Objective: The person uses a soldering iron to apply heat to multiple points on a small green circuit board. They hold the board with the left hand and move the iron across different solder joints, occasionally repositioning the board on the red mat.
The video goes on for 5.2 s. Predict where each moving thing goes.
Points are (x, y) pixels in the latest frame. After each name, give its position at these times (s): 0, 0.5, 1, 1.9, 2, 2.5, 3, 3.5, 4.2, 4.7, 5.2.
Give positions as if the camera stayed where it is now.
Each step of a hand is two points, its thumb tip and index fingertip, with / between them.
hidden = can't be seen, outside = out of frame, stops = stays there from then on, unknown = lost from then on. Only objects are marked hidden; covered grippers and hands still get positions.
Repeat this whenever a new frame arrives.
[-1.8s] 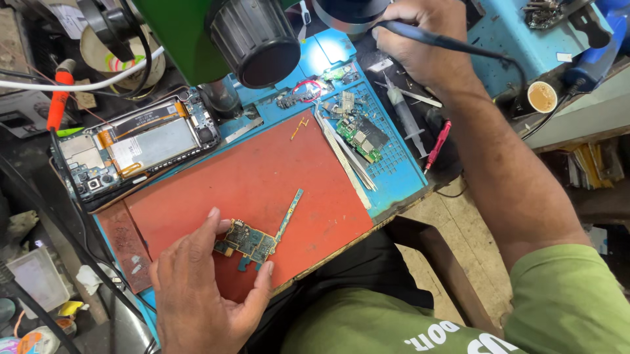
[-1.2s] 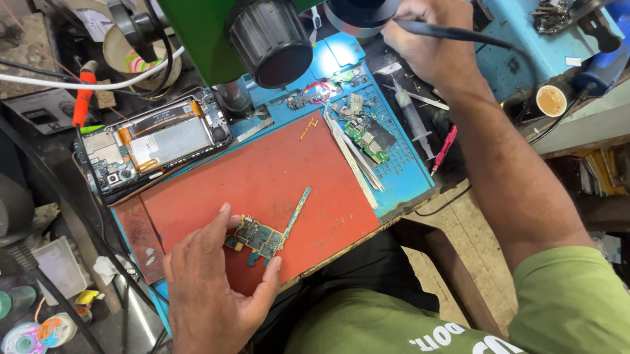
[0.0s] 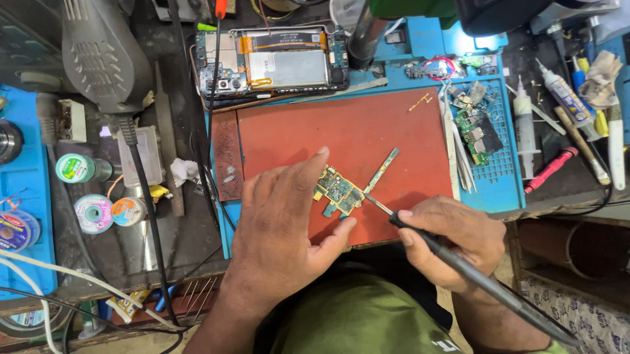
small green circuit board: (341, 191) (317, 195) (322, 182) (333, 179) (333, 179) (333, 179) (331, 180) (329, 180) (327, 182) stops
black-handled soldering iron: (445, 255) (401, 252) (401, 239) (410, 234) (411, 231) (409, 233) (409, 232) (406, 232) (403, 236) stops
left hand: (348, 225)/(320, 149) (327, 228)/(299, 160) (331, 216)/(306, 150) (341, 212)/(318, 146) (341, 212)/(318, 146) (341, 212)/(318, 146) (339, 213)/(315, 147) (337, 213)/(314, 147) (336, 216)/(312, 150) stops
right hand: (406, 229)/(410, 211) (363, 227)/(364, 208) (364, 216)/(367, 198) (372, 212)/(377, 194) (371, 212)/(376, 195) (370, 211)/(375, 191) (369, 213)/(374, 195) (367, 212)/(370, 197) (364, 214)/(368, 196) stops

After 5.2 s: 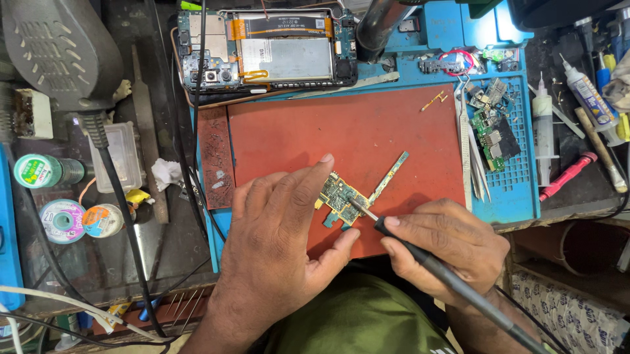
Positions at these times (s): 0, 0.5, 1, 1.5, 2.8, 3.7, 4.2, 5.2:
small green circuit board: (344, 198) (343, 199) (342, 200) (342, 200) (338, 203) (341, 208) (344, 227) (332, 199)
black-handled soldering iron: (438, 268) (439, 267) (437, 270) (437, 269) (432, 272) (489, 253) (455, 308) (415, 272)
left hand: (352, 239)/(325, 158) (351, 240)/(323, 159) (351, 240)/(323, 159) (350, 241)/(323, 162) (347, 243)/(318, 163) (344, 254)/(320, 167) (343, 265)/(322, 189) (336, 237)/(310, 166)
right hand: (386, 237)/(394, 213) (387, 237)/(396, 213) (384, 240)/(393, 216) (385, 237)/(394, 213) (379, 239)/(389, 215) (477, 238)/(459, 225) (403, 269)/(409, 250) (367, 233)/(373, 214)

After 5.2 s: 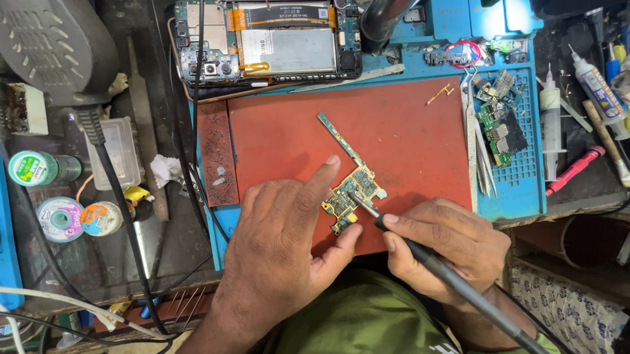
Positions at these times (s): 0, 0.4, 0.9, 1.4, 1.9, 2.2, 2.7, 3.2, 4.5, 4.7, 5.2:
black-handled soldering iron: (439, 269) (437, 265) (436, 262) (436, 261) (434, 264) (440, 261) (457, 250) (456, 238) (459, 233) (458, 233) (460, 229)
left hand: (355, 233)/(332, 159) (355, 231)/(331, 157) (355, 231)/(330, 158) (354, 230)/(330, 157) (353, 230)/(330, 158) (349, 230)/(327, 157) (319, 228)/(322, 159) (322, 224)/(328, 158) (325, 216)/(329, 152) stops
right hand: (387, 229)/(394, 209) (386, 225)/(394, 206) (384, 225)/(391, 206) (383, 225)/(392, 205) (381, 228)/(390, 206) (388, 229)/(396, 208) (403, 228)/(407, 206) (405, 229)/(406, 204) (407, 223)/(408, 195) stops

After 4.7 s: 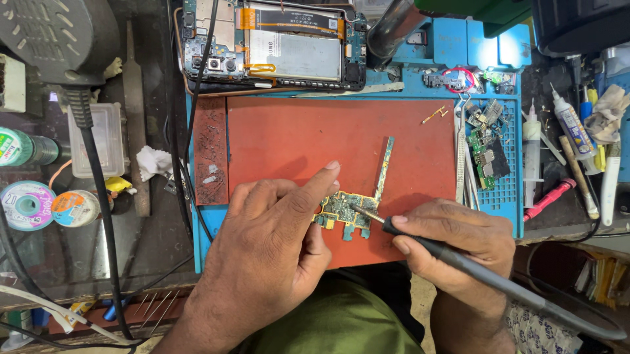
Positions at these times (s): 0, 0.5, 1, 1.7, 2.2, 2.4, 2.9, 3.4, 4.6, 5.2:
small green circuit board: (348, 209) (349, 210) (350, 209) (349, 208) (351, 208) (352, 212) (355, 225) (354, 222) (351, 215) (351, 214)
black-handled soldering iron: (451, 257) (453, 253) (453, 252) (453, 249) (481, 250) (478, 264) (443, 297) (437, 291) (430, 279) (430, 277)
left hand: (319, 229)/(331, 165) (318, 230)/(329, 166) (319, 229)/(333, 164) (318, 228)/(333, 162) (324, 232)/(333, 165) (343, 240)/(334, 168) (361, 277)/(352, 184) (360, 276)/(351, 184) (355, 271)/(325, 240) (357, 268)/(327, 237)
right hand: (400, 242)/(402, 215) (402, 240)/(404, 212) (403, 239)/(403, 211) (402, 235)/(403, 209) (438, 231)/(430, 210) (434, 245)/(437, 219) (389, 259)/(396, 242) (384, 253)/(393, 235) (377, 247)/(386, 228) (376, 247)/(386, 226)

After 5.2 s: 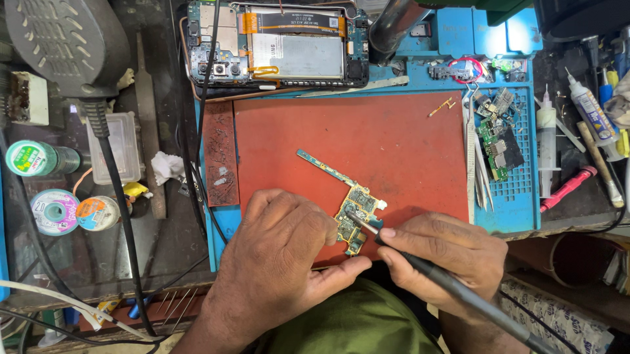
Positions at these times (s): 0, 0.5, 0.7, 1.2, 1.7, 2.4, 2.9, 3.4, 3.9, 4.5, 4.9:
small green circuit board: (355, 213) (355, 215) (355, 215) (354, 214) (354, 214) (358, 227) (377, 231) (359, 209) (354, 204) stops
black-handled soldering iron: (437, 275) (439, 271) (439, 271) (436, 272) (436, 269) (495, 281) (474, 311) (443, 279) (435, 269) stops
left hand: (363, 267)/(331, 237) (362, 269)/(329, 238) (363, 269)/(331, 239) (362, 270)/(330, 239) (358, 268)/(327, 240) (350, 276)/(350, 206) (380, 273)/(347, 197) (346, 235)/(329, 181) (329, 222)/(328, 184) stops
right hand: (382, 246)/(391, 225) (384, 242)/(394, 222) (385, 244)/(393, 222) (380, 246)/(390, 222) (382, 242)/(392, 219) (456, 246)/(462, 228) (420, 277)/(429, 255) (393, 244)/(399, 227) (386, 238)/(392, 221) stops

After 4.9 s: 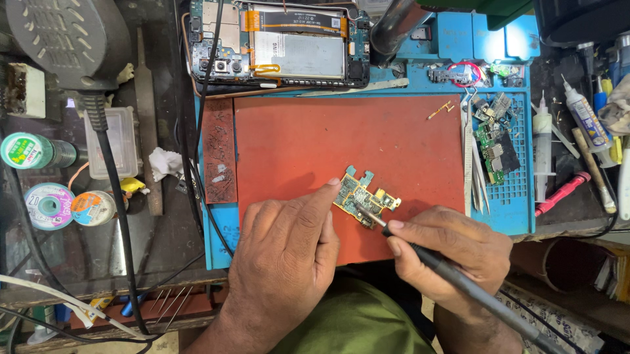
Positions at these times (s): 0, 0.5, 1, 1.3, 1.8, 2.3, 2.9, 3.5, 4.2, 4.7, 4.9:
black-handled soldering iron: (443, 269) (445, 270) (441, 271) (440, 272) (438, 274) (432, 276) (431, 274) (431, 271) stops
left hand: (332, 219)/(333, 181) (332, 219)/(334, 183) (328, 222)/(331, 181) (324, 224)/(328, 182) (322, 227)/(327, 183) (317, 229)/(322, 183) stops
right hand: (389, 236)/(398, 218) (390, 236)/(398, 217) (386, 237)/(396, 219) (387, 239)/(396, 220) (384, 241)/(392, 220) (380, 244)/(387, 222) (380, 241)/(387, 219) stops

